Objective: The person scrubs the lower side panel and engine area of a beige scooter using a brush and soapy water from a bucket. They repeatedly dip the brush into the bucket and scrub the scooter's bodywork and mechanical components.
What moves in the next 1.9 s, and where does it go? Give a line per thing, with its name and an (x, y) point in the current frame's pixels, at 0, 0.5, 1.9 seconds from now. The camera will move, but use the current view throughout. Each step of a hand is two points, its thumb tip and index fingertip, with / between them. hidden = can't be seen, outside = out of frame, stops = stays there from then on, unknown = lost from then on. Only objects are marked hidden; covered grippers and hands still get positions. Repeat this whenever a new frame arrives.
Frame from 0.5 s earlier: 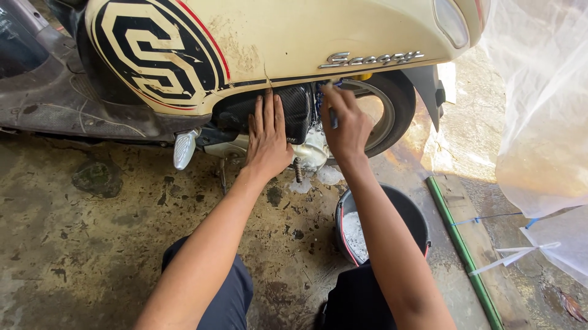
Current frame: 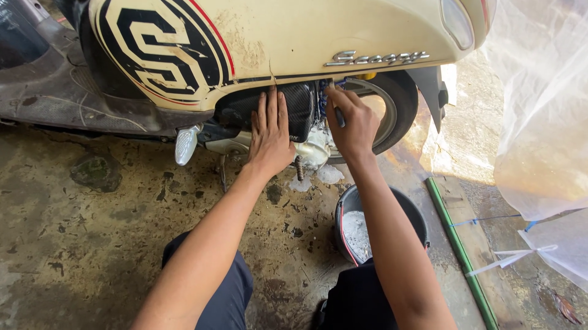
small dark-handled scrub brush: (337, 112) (368, 109) (418, 109)
left hand: (288, 143)/(282, 94) (287, 142)/(280, 94) (299, 139)/(299, 96)
right hand: (331, 100)/(326, 92) (353, 98)/(347, 90) (407, 92)/(410, 86)

